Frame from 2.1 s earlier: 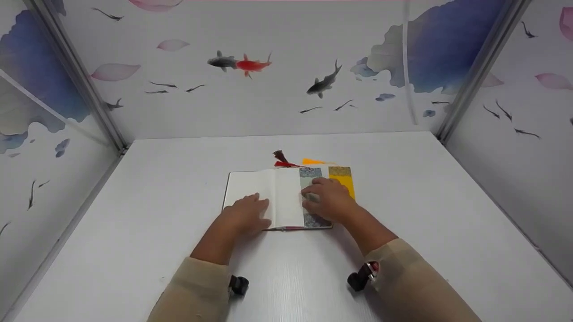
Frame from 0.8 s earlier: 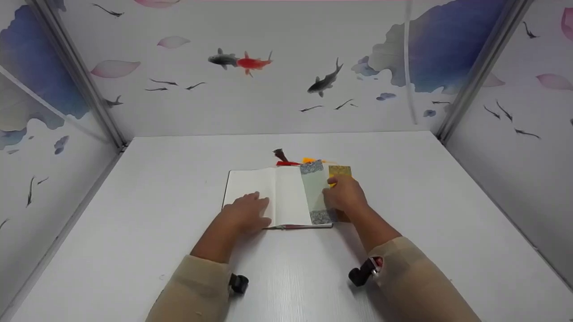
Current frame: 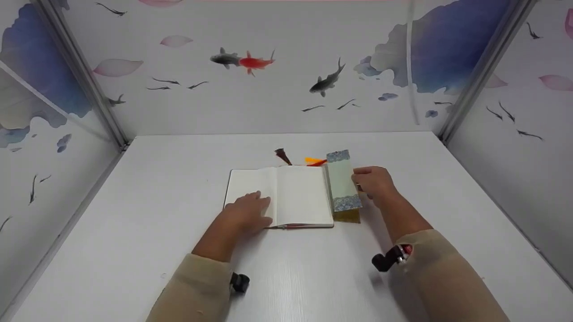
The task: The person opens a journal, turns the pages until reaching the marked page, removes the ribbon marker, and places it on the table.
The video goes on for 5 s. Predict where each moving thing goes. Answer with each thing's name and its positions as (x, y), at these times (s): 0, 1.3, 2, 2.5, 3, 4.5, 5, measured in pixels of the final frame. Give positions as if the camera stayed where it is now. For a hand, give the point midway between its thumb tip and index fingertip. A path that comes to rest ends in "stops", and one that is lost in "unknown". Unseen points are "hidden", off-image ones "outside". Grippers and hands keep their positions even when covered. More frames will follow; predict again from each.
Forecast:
pale green tasseled bookmark: (343, 181) (369, 190) stops
right hand: (356, 175) (386, 185) (350, 178) (323, 177) (317, 201) (323, 211) (318, 198)

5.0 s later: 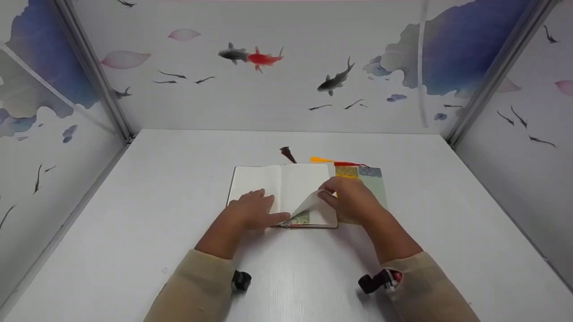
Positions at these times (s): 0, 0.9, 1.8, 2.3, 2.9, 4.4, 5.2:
beige tasseled bookmark: (302, 216) (302, 216) (302, 216) (302, 216) (302, 216) (302, 216) (294, 194)
left hand: (285, 206) (286, 211) (285, 185) (290, 189) (285, 191) (278, 205) (277, 207)
right hand: (323, 198) (315, 185) (322, 207) (321, 210) (321, 210) (326, 215) (303, 198)

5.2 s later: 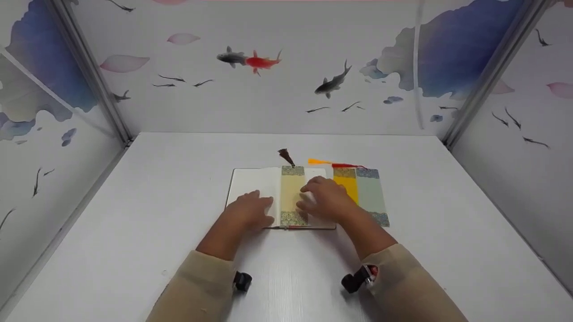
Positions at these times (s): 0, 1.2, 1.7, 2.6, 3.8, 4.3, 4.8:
beige tasseled bookmark: (293, 195) (313, 196) (316, 197) (321, 195) (387, 188) (398, 195) (399, 198)
right hand: (302, 200) (303, 207) (315, 191) (333, 187) (400, 180) (412, 188) (412, 188)

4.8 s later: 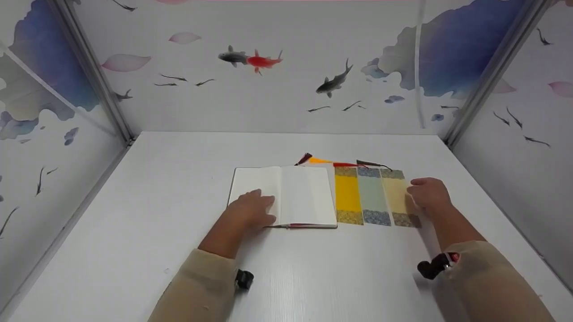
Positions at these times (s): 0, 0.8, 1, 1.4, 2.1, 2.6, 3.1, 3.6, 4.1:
right hand: (413, 187) (349, 176) (330, 178) (316, 197) (316, 210) (322, 221) (325, 222) (326, 210) (316, 193)

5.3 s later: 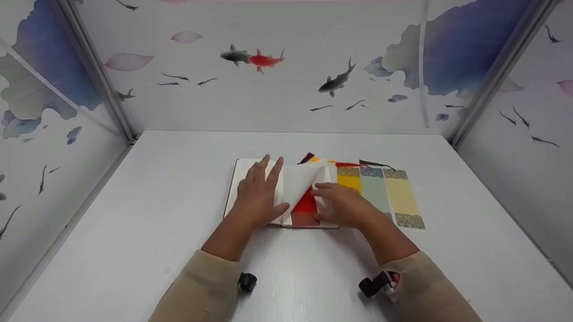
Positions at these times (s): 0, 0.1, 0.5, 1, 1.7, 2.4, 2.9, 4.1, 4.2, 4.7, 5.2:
red tasseled bookmark: (305, 205) (305, 205) (305, 205) (305, 205) (305, 205) (299, 193) (300, 192) (315, 195) (314, 196) (315, 195) (317, 188)
left hand: (290, 183) (291, 183) (291, 191) (283, 191) (282, 206) stops
right hand: (315, 207) (315, 210) (315, 212) (315, 211) (315, 212) (304, 204) (292, 196) (322, 187) (323, 189) (333, 187) (339, 177)

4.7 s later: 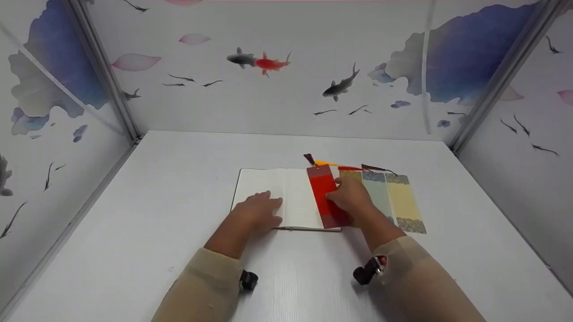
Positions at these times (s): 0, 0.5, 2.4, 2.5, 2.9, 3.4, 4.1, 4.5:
red tasseled bookmark: (326, 197) (327, 190) hidden (432, 209) stops
right hand: (335, 191) (342, 180) unknown

